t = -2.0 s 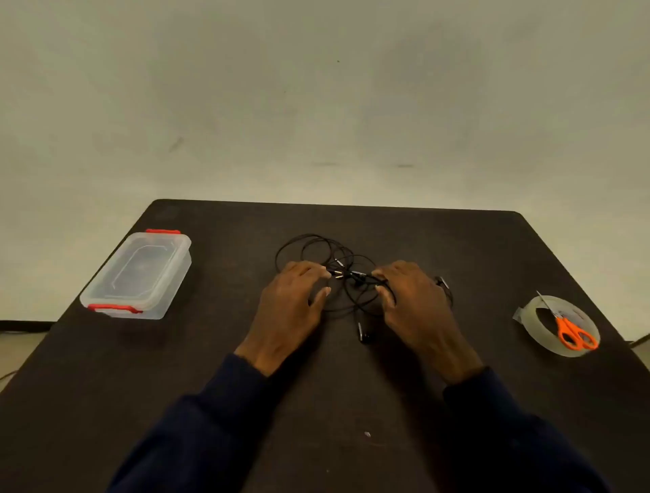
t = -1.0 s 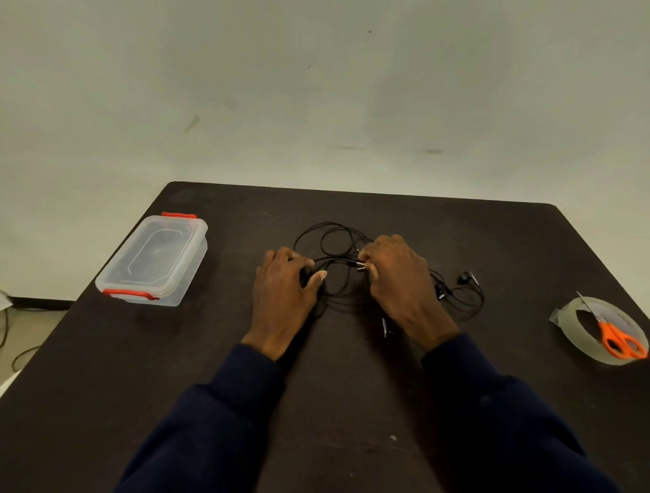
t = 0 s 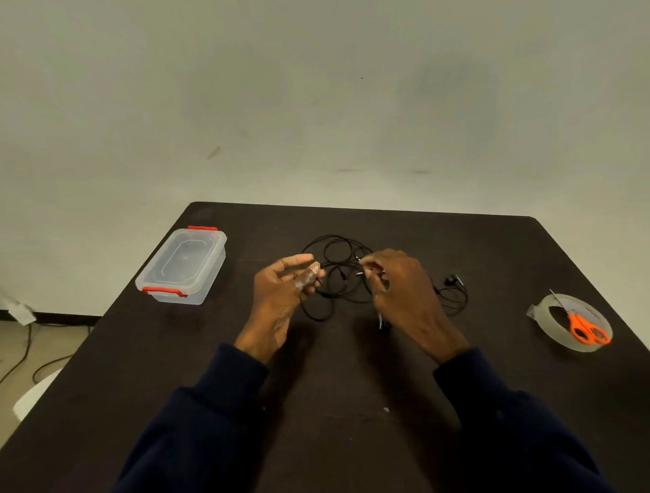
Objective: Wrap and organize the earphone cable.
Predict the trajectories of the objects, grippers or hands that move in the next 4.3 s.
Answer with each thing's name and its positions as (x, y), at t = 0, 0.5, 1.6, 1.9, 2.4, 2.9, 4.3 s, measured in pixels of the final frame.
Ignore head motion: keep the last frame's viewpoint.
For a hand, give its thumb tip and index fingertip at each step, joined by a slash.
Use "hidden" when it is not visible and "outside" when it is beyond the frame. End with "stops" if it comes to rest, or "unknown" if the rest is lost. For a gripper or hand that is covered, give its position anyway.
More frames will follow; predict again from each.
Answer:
black wired earphones: (335, 285) (318, 295) (310, 327) (310, 314) (314, 319) (301, 313) (273, 316)
left hand: (316, 271)/(314, 260) (306, 276)/(316, 281) (308, 315)/(313, 298) (257, 307)/(268, 303) (303, 326)/(316, 298) (246, 316)/(261, 310) (222, 345)/(252, 323)
right hand: (369, 273)/(361, 264) (341, 273)/(332, 284) (313, 316)/(320, 313) (354, 313)/(358, 314) (316, 316)/(316, 312) (362, 308)/(364, 310) (309, 320)/(312, 325)

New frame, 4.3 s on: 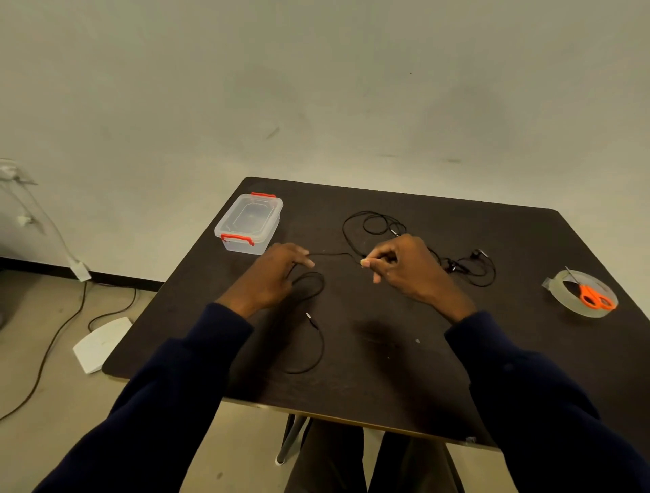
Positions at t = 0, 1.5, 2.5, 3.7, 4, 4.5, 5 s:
black wired earphones: (330, 259) (316, 269) (315, 303) (309, 323) (312, 325) (309, 328) (316, 306)
left hand: (286, 281)/(311, 266) (303, 261)/(307, 264) (287, 263)/(293, 258) (283, 281)/(285, 281) (291, 283)/(296, 277) (311, 331)/(318, 324) (314, 295)/(314, 290)
right hand: (362, 261)/(363, 266) (333, 267)/(339, 266) (365, 258)/(365, 263) (324, 289)/(323, 282) (327, 271)/(324, 266) (332, 276)/(327, 272) (335, 275)/(330, 273)

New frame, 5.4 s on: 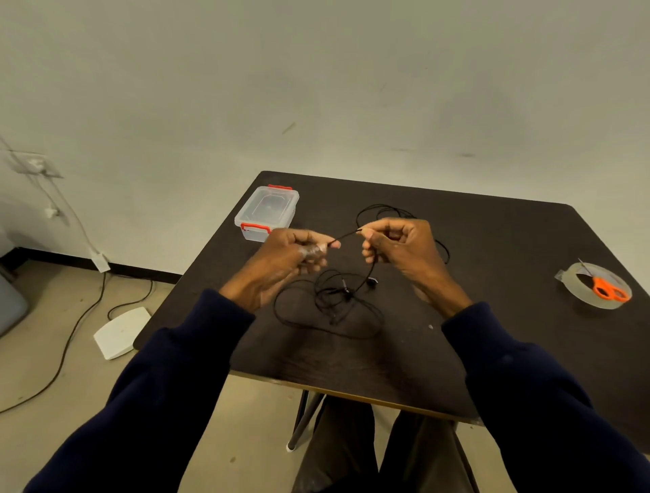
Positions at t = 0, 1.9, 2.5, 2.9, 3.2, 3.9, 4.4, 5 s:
black wired earphones: (337, 290) (369, 298) (369, 304) (378, 303) (374, 294) (365, 280) (362, 271) (350, 260)
left hand: (321, 249)/(335, 245) (394, 189)/(416, 175) (359, 229)/(382, 247) (382, 228)/(405, 247) (379, 209)/(419, 208) (370, 210)/(398, 203) (359, 191)/(369, 209) (343, 197)/(373, 200)
right hand: (366, 232)/(362, 234) (379, 261)/(371, 273) (383, 263)/(383, 259) (391, 215)/(390, 216) (375, 255)/(369, 263) (371, 263)/(354, 268) (362, 279)/(353, 298) (361, 298)/(357, 309)

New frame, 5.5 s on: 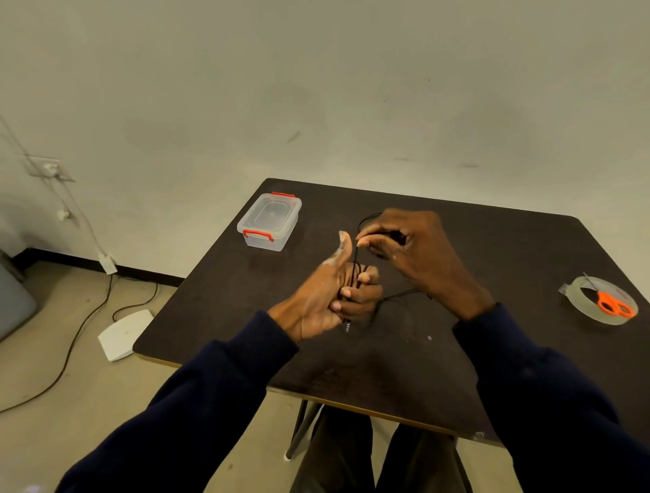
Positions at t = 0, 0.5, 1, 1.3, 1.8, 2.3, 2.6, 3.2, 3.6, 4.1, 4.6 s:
black wired earphones: (355, 280) (340, 274) (358, 286) (368, 286) (362, 265) (369, 275) (363, 293) (351, 272) (361, 276) (352, 279) (358, 270)
left hand: (350, 235)/(363, 280) (336, 235)/(341, 235) (365, 248)/(378, 290) (379, 246)/(386, 260) (352, 220)/(378, 229) (371, 235)/(376, 278) (368, 231)/(370, 247) (351, 228)/(379, 234) (361, 232)/(371, 285) (347, 221)/(338, 251) (350, 235)/(327, 263)
right hand: (362, 237)/(358, 236) (328, 299)/(331, 327) (375, 269)/(369, 268) (381, 268)/(369, 269) (360, 303)/(349, 303) (376, 251)/(375, 249) (368, 253)/(360, 258) (363, 295)/(363, 307) (375, 248)/(375, 243) (357, 284)/(347, 297) (360, 279)/(353, 278)

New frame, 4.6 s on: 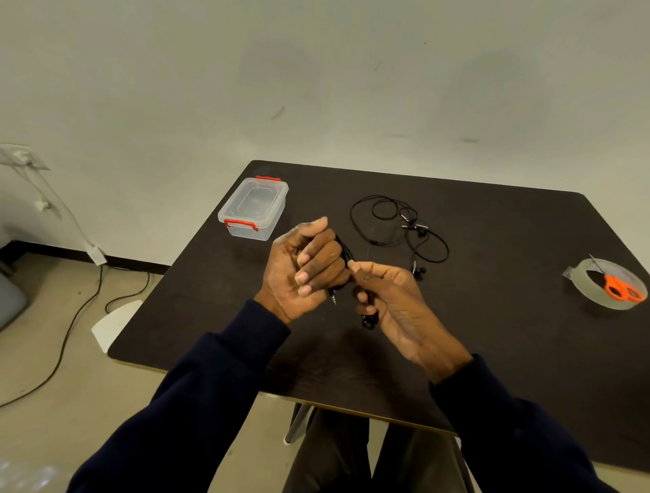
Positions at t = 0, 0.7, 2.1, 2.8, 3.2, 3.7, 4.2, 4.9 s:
left hand: (336, 225)/(309, 259) (336, 245)/(329, 270) (339, 225)/(347, 251) (343, 232)/(352, 257) (345, 238)/(352, 261) (338, 240)/(347, 261) stops
right hand: (349, 273)/(341, 271) (361, 267)/(353, 275) (378, 276)/(364, 269) (367, 283)/(368, 280) (389, 260)/(375, 255) (367, 273)/(355, 264) (366, 267)/(354, 271) (367, 269)/(351, 260)

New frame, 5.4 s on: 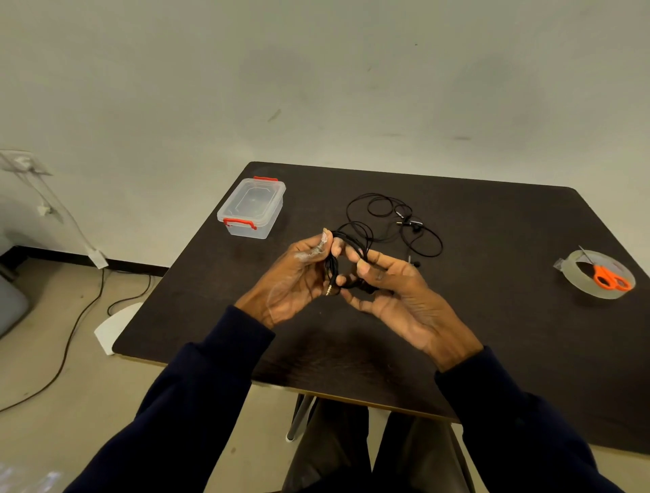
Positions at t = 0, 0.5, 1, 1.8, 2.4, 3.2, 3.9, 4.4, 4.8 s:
black wired earphones: (346, 262) (339, 245) (341, 250) (361, 242) (367, 246) (370, 250) (371, 262) (370, 267) (372, 268)
left hand: (332, 233)/(341, 254) (318, 221)/(327, 242) (318, 219)/(330, 241) (341, 218)/(356, 237) (348, 224)/(364, 246) (362, 239)/(372, 254) (360, 238)/(367, 254) (359, 243)/(358, 260) (359, 242)/(362, 259)
right hand: (357, 268)/(346, 255) (363, 270)/(357, 270) (375, 265)/(360, 262) (353, 276)/(357, 269) (374, 269)/(355, 270) (365, 276)/(366, 272) (371, 274)/(366, 268) (375, 283)/(374, 267) (381, 274)/(379, 268)

